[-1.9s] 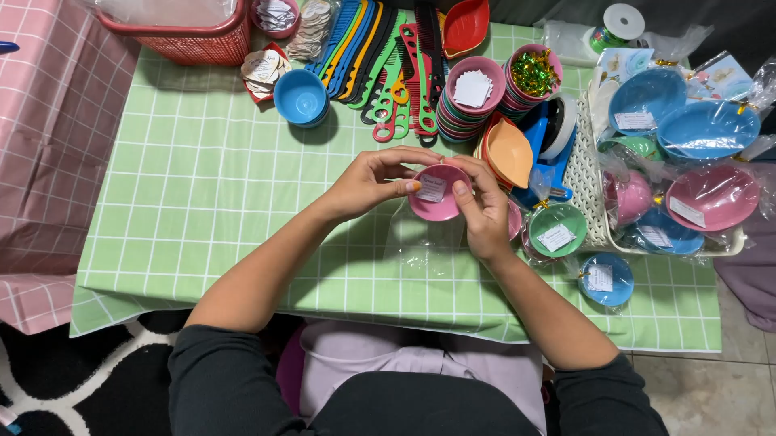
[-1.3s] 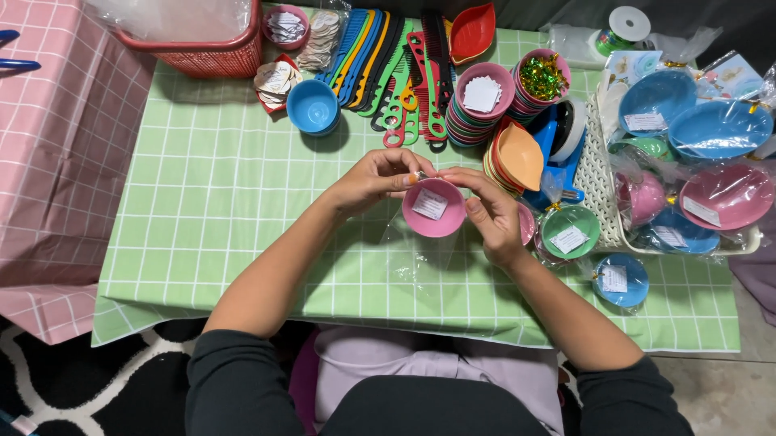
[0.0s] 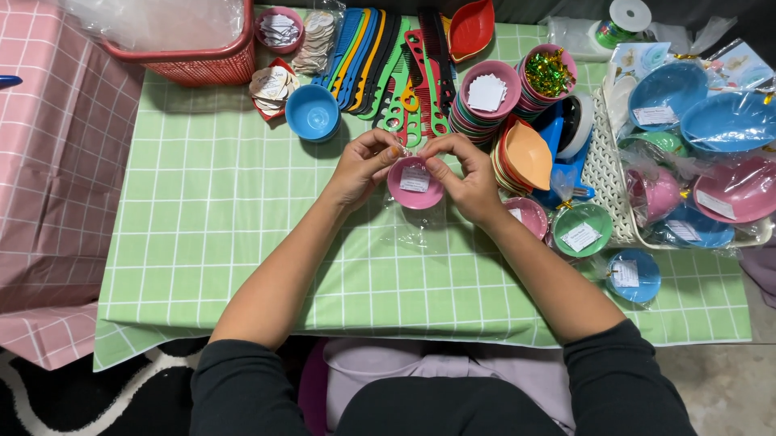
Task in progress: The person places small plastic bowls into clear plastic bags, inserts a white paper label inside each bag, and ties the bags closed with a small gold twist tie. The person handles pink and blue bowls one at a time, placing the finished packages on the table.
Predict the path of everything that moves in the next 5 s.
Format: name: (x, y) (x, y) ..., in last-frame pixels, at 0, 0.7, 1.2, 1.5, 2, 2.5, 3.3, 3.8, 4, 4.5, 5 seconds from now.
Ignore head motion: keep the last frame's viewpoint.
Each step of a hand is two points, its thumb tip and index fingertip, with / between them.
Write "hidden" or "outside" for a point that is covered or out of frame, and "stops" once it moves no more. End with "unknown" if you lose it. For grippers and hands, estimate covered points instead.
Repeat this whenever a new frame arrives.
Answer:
small pink bowl with white label: (416, 183) (424, 178) (418, 187) (406, 196) (403, 194) (404, 187) (412, 180) (416, 182) (420, 184) (416, 182) (418, 191)
clear plastic bag: (416, 208) (421, 198) (418, 196) (407, 191) (403, 188) (403, 177) (410, 177) (413, 178) (414, 179) (414, 177) (418, 187)
left hand: (399, 145)/(397, 145) (410, 147)/(420, 141) (415, 149)/(424, 146) (413, 151)/(420, 146) (413, 144)/(417, 140) (393, 131)/(396, 131) (417, 150)/(414, 145) (423, 160)/(411, 152) (434, 169)/(423, 147) (434, 174)/(412, 158) (429, 172)/(425, 161)
right hand: (426, 160)/(424, 156) (443, 147)/(441, 149) (433, 155)/(438, 155) (426, 165)/(431, 165) (450, 146)/(461, 135) (417, 172)/(444, 116) (429, 163)/(442, 119) (440, 153)/(424, 148) (442, 152)/(426, 149) (440, 157)/(423, 152) (443, 157)/(419, 150)

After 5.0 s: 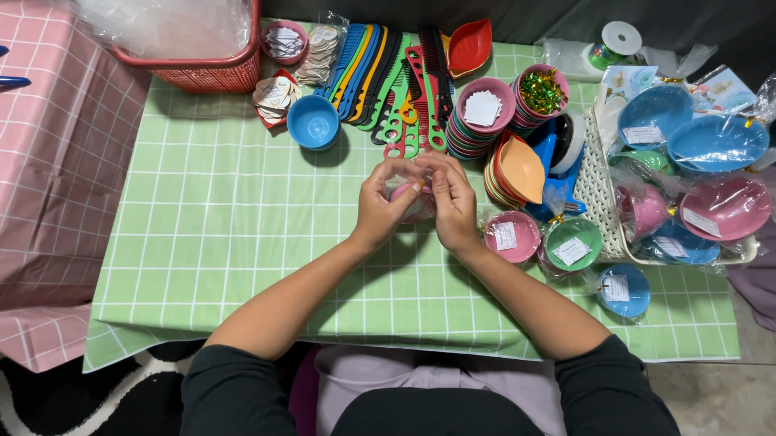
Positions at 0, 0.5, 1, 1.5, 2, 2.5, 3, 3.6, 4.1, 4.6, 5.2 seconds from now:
small pink bowl with white label: (413, 201) (419, 211) (417, 210) (422, 222) (422, 223) (421, 233) (435, 254) (458, 300) (460, 308) stops
clear plastic bag: (413, 197) (418, 208) (417, 209) (421, 217) (421, 219) (419, 231) (432, 248) (456, 297) (458, 306) stops
left hand: (425, 183)/(420, 172) (422, 182)/(424, 180) (419, 183)/(426, 171) (416, 172)/(417, 170) (414, 172)/(415, 166) (425, 183)/(422, 177) (408, 147)/(405, 144) (525, 71)/(528, 85) (528, 65)/(531, 72) (531, 76)/(538, 78) (543, 72)/(536, 72)
right hand: (438, 169)/(415, 162) (444, 164)/(421, 168) (429, 173)/(412, 169) (429, 175)/(418, 189) (419, 185)/(423, 200) (416, 197)/(421, 207) (417, 217)/(427, 233) (434, 262)/(450, 274) (435, 267)/(447, 273) stops

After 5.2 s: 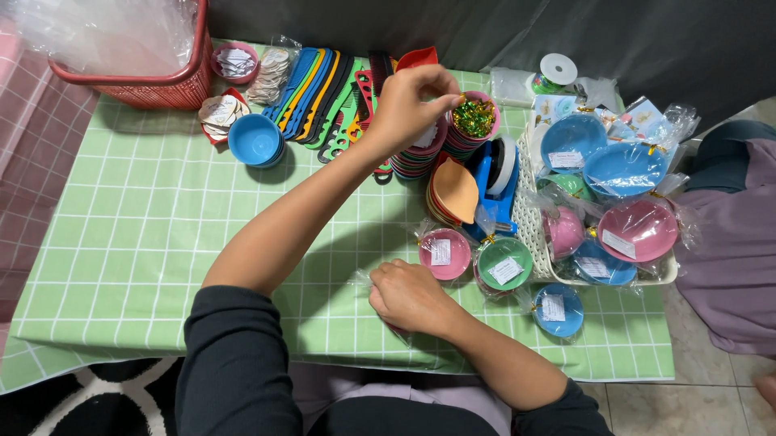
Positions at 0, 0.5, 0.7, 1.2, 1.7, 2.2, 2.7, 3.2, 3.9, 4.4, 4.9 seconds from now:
small pink bowl with white label: (400, 327) (385, 307) (378, 285) (359, 232) (361, 222) (368, 239) (365, 228) (351, 228) (343, 234) (344, 250) (354, 245)
clear plastic bag: (398, 326) (383, 305) (377, 283) (358, 230) (360, 219) (366, 236) (363, 226) (350, 227) (341, 232) (344, 248) (354, 241)
gold twist tie: (462, 99) (349, 169) (351, 174) (352, 188) (352, 193) (351, 202) (355, 187) (339, 194) (348, 207) (343, 217) (351, 210)
left hand: (465, 99)/(457, 99) (346, 165)/(346, 161) (346, 172)/(348, 169) (353, 186)/(355, 184) (355, 193)/(361, 190) (353, 202)/(351, 203) (348, 187)/(353, 185) (338, 181)/(342, 173) (351, 210)/(362, 211) (352, 228)/(354, 228) (354, 217)/(355, 216)
right hand: (376, 289)/(388, 295) (365, 282)/(363, 289) (358, 251)/(356, 259) (350, 196)/(354, 198) (352, 192)/(356, 195) (362, 205)/(361, 207) (365, 183)/(359, 186) (342, 196)/(337, 195) (348, 196)/(351, 196) (343, 206)/(342, 204) (350, 199)/(343, 196)

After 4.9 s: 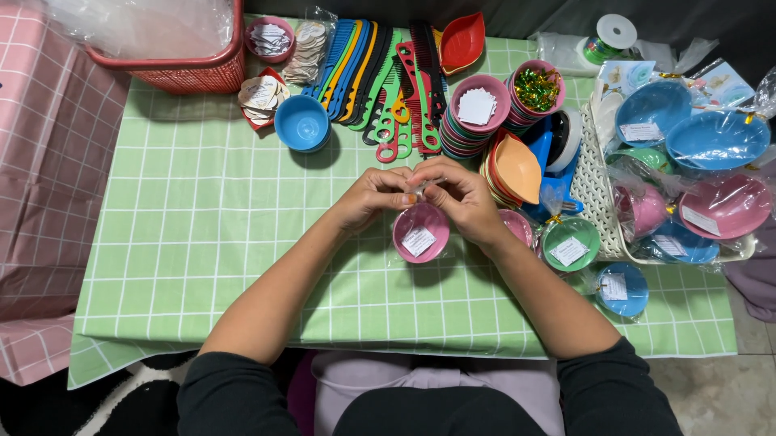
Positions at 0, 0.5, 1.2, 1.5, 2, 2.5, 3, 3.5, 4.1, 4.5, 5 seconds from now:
small pink bowl with white label: (421, 233) (424, 221) (424, 219) (426, 216) (421, 211) (415, 214) (410, 225) (412, 208) (421, 193) (418, 186) (403, 195)
clear plastic bag: (421, 228) (424, 217) (424, 215) (426, 212) (420, 211) (413, 213) (408, 224) (412, 206) (423, 192) (422, 186) (407, 193)
gold twist tie: (416, 196) (417, 187) (419, 184) (423, 182) (420, 186) (415, 187) (415, 200) (416, 182) (430, 177) stops
left hand: (416, 202)/(415, 201) (416, 194)/(420, 188) (419, 188)/(420, 186) (420, 189)/(422, 181) (417, 185)/(416, 176) (418, 186)/(417, 174) (419, 204)/(410, 176) (414, 179)/(412, 159) (417, 181)/(432, 175) (423, 185)/(423, 189) (427, 188)/(426, 192)
right hand: (422, 185)/(410, 182) (425, 174)/(424, 165) (424, 179)/(425, 169) (427, 177)/(432, 166) (424, 184)/(429, 171) (417, 184)/(422, 173) (409, 205)/(409, 192) (417, 184)/(419, 183) (428, 174)/(437, 178) (428, 174)/(437, 170) (427, 174)/(433, 170)

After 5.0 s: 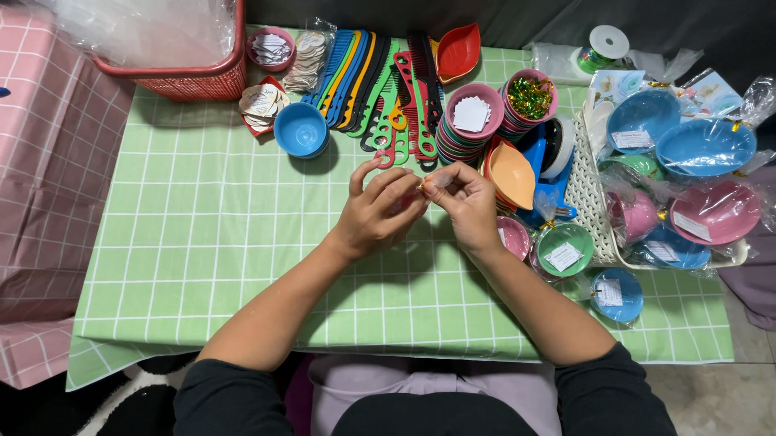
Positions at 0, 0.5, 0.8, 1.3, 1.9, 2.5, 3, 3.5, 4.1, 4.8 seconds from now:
small pink bowl with white label: (401, 202) (411, 194) (411, 198) (421, 208) (640, 379) (657, 293) (650, 295) (661, 306) stops
clear plastic bag: (405, 200) (414, 193) (414, 197) (422, 206) (652, 383) (664, 296) (654, 295) (668, 306) stops
gold twist tie: (423, 185) (427, 181) (420, 189) (434, 181) (703, 376) (689, 300) stops
small blue bowl: (301, 128) (301, 128) (301, 128) (301, 128) (301, 128) (301, 128) (301, 128) (301, 128) (298, 125) (416, 189)
left hand: (423, 195)/(423, 199) (424, 204)/(418, 205) (424, 196)/(418, 184) (429, 220)/(428, 177) (411, 206)/(416, 158) (423, 201)/(419, 154) (421, 209)/(422, 194) (408, 196)/(413, 192) (320, 136)/(317, 141) (396, 197)/(397, 200)
right hand: (424, 181)/(430, 178) (431, 177)/(437, 174) (425, 186)/(431, 183) (442, 179)/(444, 179) (722, 379)/(735, 383) (702, 300)/(717, 300) (696, 297)/(727, 288) outside (380, 263)/(371, 245) (406, 231)/(424, 184)

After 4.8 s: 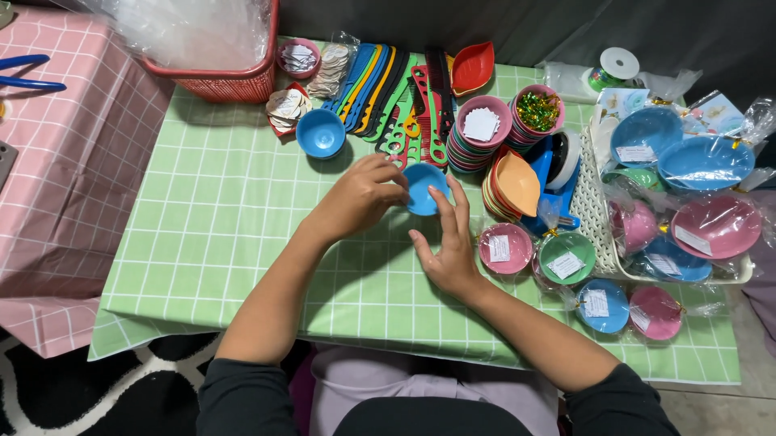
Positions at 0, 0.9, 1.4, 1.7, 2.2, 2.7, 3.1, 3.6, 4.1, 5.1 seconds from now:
small blue bowl: (423, 189) (417, 211) (417, 212) (419, 229) (435, 213) (441, 205) (447, 200) (457, 191) (459, 187) (448, 192)
clear plastic bag: hidden hidden (187, 29) (329, 132) (391, 226) (404, 231) (404, 229) (403, 241) (400, 249) (403, 258)
left hand: (405, 197)/(405, 200) (148, 25)/(149, 15) outside (306, 94)/(313, 89) (384, 165)/(394, 160) (398, 185)/(393, 150) (396, 180)/(385, 158) (404, 197)/(406, 189) (410, 204)/(410, 201) (421, 219)/(419, 220)
right hand: (412, 229)/(431, 184) (406, 238)/(408, 228) (406, 238)/(408, 228) (411, 256)/(415, 238) (429, 231)/(427, 230) (428, 227)/(436, 219) (434, 223)/(441, 213) (457, 229)/(475, 185) (446, 216)/(479, 174) (439, 221)/(471, 177)

